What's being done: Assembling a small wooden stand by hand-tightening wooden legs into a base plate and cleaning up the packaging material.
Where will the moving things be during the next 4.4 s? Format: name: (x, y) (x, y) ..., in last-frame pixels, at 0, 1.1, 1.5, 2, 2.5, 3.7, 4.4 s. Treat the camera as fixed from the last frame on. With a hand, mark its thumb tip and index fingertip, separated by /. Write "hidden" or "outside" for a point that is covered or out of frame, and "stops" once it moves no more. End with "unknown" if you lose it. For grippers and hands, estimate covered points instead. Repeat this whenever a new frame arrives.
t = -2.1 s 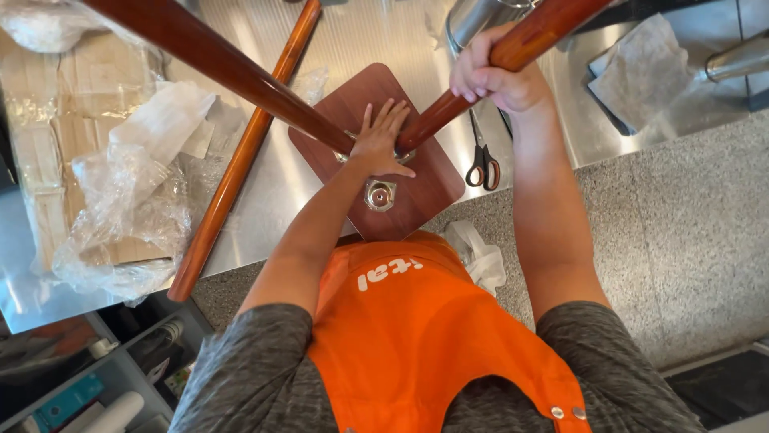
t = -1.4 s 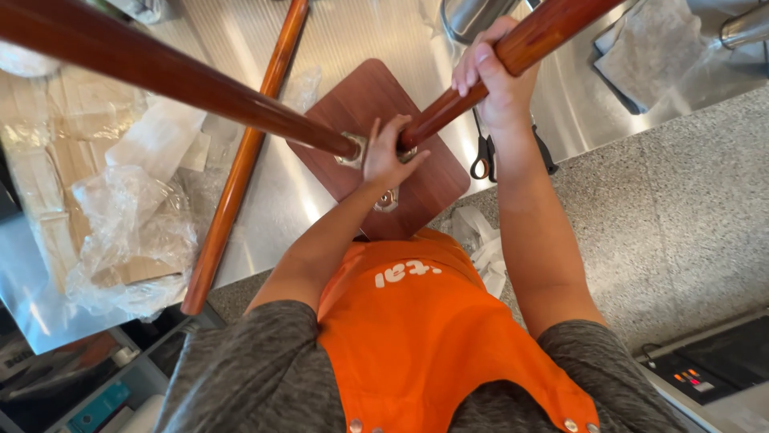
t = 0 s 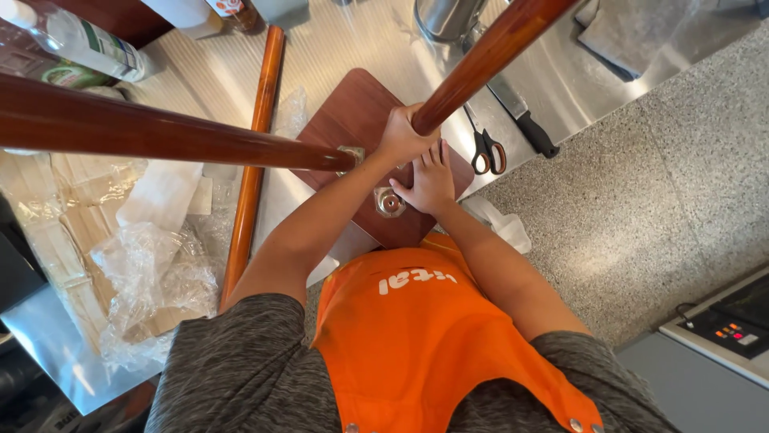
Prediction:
glossy wooden leg: (168, 135) (168, 135) (168, 135) (168, 135) (168, 135) (267, 158) (230, 142)
glossy wooden leg: (487, 60) (470, 77) (476, 70) (466, 79) (467, 75) (452, 102) (452, 102)
left hand: (440, 126)/(439, 119) (434, 152)/(424, 117) (465, 111)/(440, 82) (454, 102)/(445, 96) (454, 104)/(448, 99) (308, 119)/(303, 128) (316, 134)/(310, 143)
right hand: (393, 182)/(413, 141) (428, 118)/(433, 105) (441, 131)/(436, 107) (402, 176)/(417, 145) (402, 176)/(418, 137) (361, 200)/(361, 157) (367, 206)/(359, 161)

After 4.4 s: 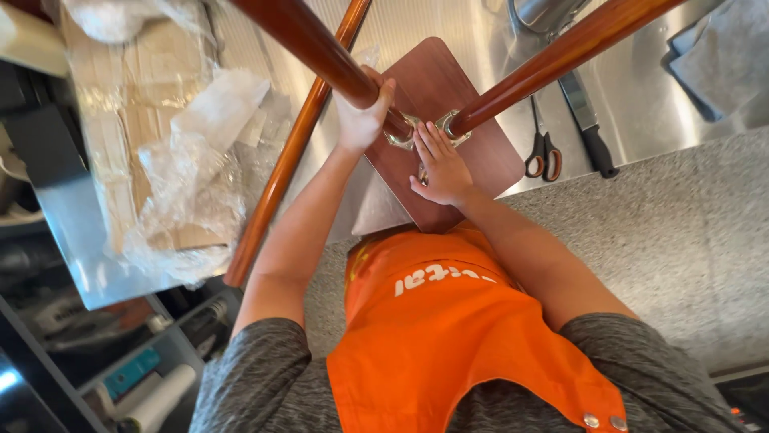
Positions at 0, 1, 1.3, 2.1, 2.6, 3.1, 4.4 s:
rectangular wooden base plate: (433, 132) (432, 133) (431, 132) (430, 133) (432, 134) (434, 139) (432, 156)
glossy wooden leg: (322, 54) (317, 60) (309, 54) (305, 52) (305, 42) (307, 27) outside
left hand: (393, 82)/(385, 90) (401, 96)/(396, 106) (401, 98)/(396, 105) (401, 101)/(395, 104) (404, 101)/(396, 103) (408, 109)/(401, 107) (448, 165)/(426, 142)
right hand: (411, 178)/(417, 131) (412, 179)/(417, 132) (412, 178)/(417, 132) (408, 176)/(408, 134) (411, 178)/(402, 145) (418, 176)/(411, 157) (526, 95)/(556, 45)

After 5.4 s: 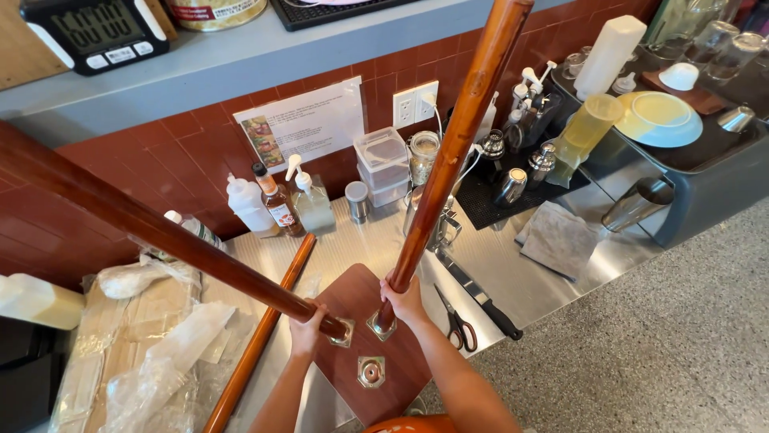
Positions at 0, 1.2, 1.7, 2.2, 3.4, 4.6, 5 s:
rectangular wooden base plate: (364, 345) (363, 355) (364, 351) (367, 361) (367, 361) (363, 350) (364, 346)
glossy wooden leg: (174, 238) (138, 284) (182, 312) (254, 321) stops
glossy wooden leg: (451, 156) (421, 176) (410, 208) (362, 319) stops
glossy orange-brown wooden leg: (262, 333) (262, 333) (262, 333) (248, 366) outside (564, 381) (546, 409)
left hand: (325, 307)/(321, 307) (322, 331)/(315, 336) (320, 338)/(313, 339) (248, 407)/(214, 406) outside (372, 428)/(365, 377) (356, 417)/(355, 367)
right hand: (380, 282)/(387, 286) (371, 299)/(376, 294) (370, 295)/(376, 296) (391, 336)/(407, 310) outside (561, 388)/(577, 368) (540, 410)/(549, 400)

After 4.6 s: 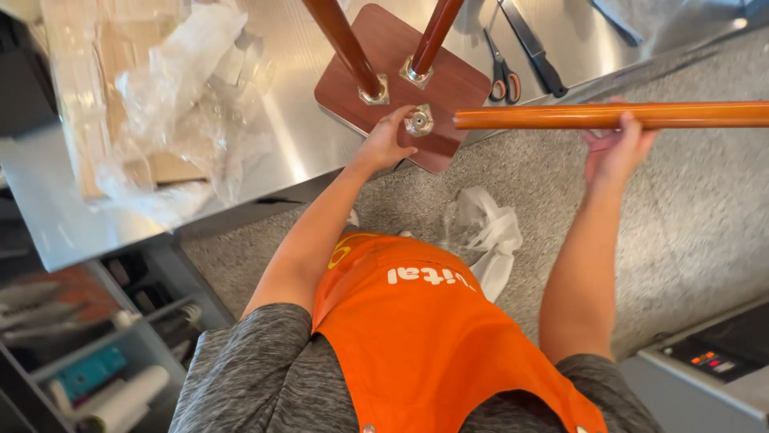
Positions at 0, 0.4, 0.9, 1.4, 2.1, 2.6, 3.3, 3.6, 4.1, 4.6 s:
glossy orange-brown wooden leg: (625, 115) (591, 132) (585, 105) (584, 103) (524, 58) (463, 103) (474, 28) (424, 26) (420, 27) (459, 22)
left hand: (416, 153)/(414, 104) (402, 142)/(404, 95) (414, 137)/(417, 100) (423, 139)/(425, 107) (415, 132)/(421, 108) (420, 139)/(418, 118) (435, 133)/(421, 116) (423, 137)/(423, 117) (423, 135)/(416, 121) (426, 133)/(413, 117)
right hand: (628, 114)/(649, 100) (594, 137)/(601, 133) (517, 118)/(556, 103) (469, 116)/(510, 101) (456, 93)/(484, 71) (429, 143)/(435, 95) (405, 124)/(434, 88) (422, 141)/(417, 101) (429, 141)/(421, 93) (423, 123)/(436, 71)

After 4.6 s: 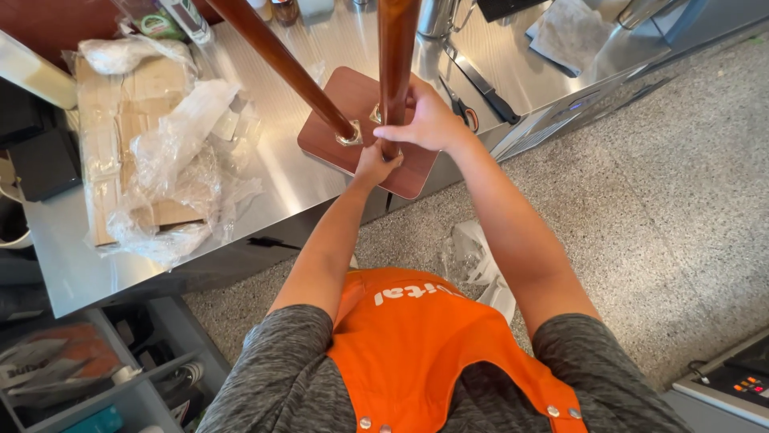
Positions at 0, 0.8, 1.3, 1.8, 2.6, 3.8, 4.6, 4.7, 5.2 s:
rectangular wooden base plate: (370, 132) (371, 131) (360, 120) (365, 125) (355, 125) (350, 136) stops
glossy wooden leg: (282, 63) (265, 42) (244, 22) (232, 14) (152, 103) (179, 232) (182, 232) stops
glossy orange-brown wooden leg: (396, 54) (428, 25) (467, 72) (464, 103) (476, 58) (469, 10) (452, 37) (449, 40) (438, 48)
left hand: (400, 159)/(388, 147) (356, 138)/(339, 135) (345, 118)/(338, 111) (350, 129)/(348, 123) (342, 150)/(337, 143) (348, 175)/(344, 169) stops
right hand: (376, 133)/(381, 90) (377, 133)/(392, 121) (416, 76)/(418, 88) (412, 93)/(417, 104) (407, 92)/(417, 100) (410, 63)/(422, 56) (389, 100)/(399, 94) (389, 99)/(400, 99) (395, 76)/(405, 78)

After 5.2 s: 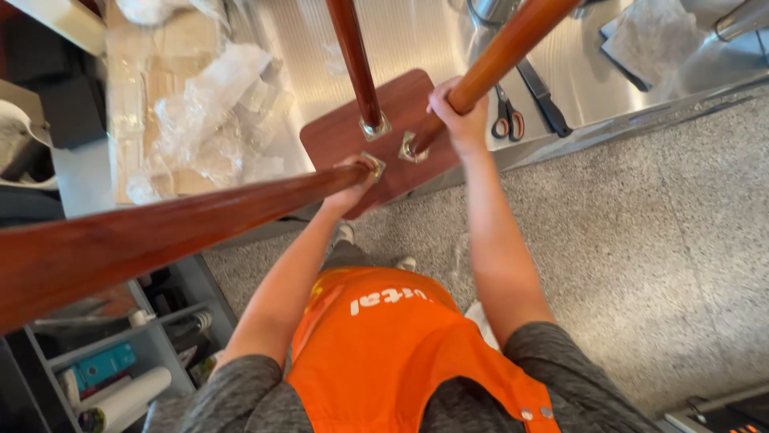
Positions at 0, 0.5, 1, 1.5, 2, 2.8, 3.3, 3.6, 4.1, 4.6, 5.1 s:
rectangular wooden base plate: (382, 142) (377, 141) (382, 146) (376, 148) (379, 147) (382, 148) (380, 145) (385, 150) (385, 160) (381, 154) (381, 152)
glossy wooden leg: (198, 223) (202, 227) (197, 222) (201, 213) (202, 212) (207, 192) (200, 182) (220, 181) (249, 157) (203, 158) (203, 157)
glossy orange-brown wooden leg: (495, 63) (489, 58) (484, 66) (477, 82) (495, 79) (510, 78) (484, 98) (536, 84) (549, 85) (503, 79) (497, 86)
left hand: (375, 173)/(372, 168) (375, 172)/(370, 166) (374, 174)/(371, 171) (374, 176)/(370, 170) (376, 175)/(371, 170) (375, 176)/(370, 171) (379, 174)/(375, 168) (379, 173)/(373, 167) (376, 175)/(371, 169) (373, 173)/(366, 165) (373, 173)/(358, 159)
right hand: (441, 87)/(451, 91) (432, 72)/(440, 85) (411, 118)/(426, 117) (425, 97)/(433, 104) (462, 59)/(467, 70) (493, 50)/(489, 67) (474, 91)/(475, 79) (483, 77)/(483, 90) (474, 118)/(477, 99) (461, 77)/(471, 71) (457, 97)/(474, 88)

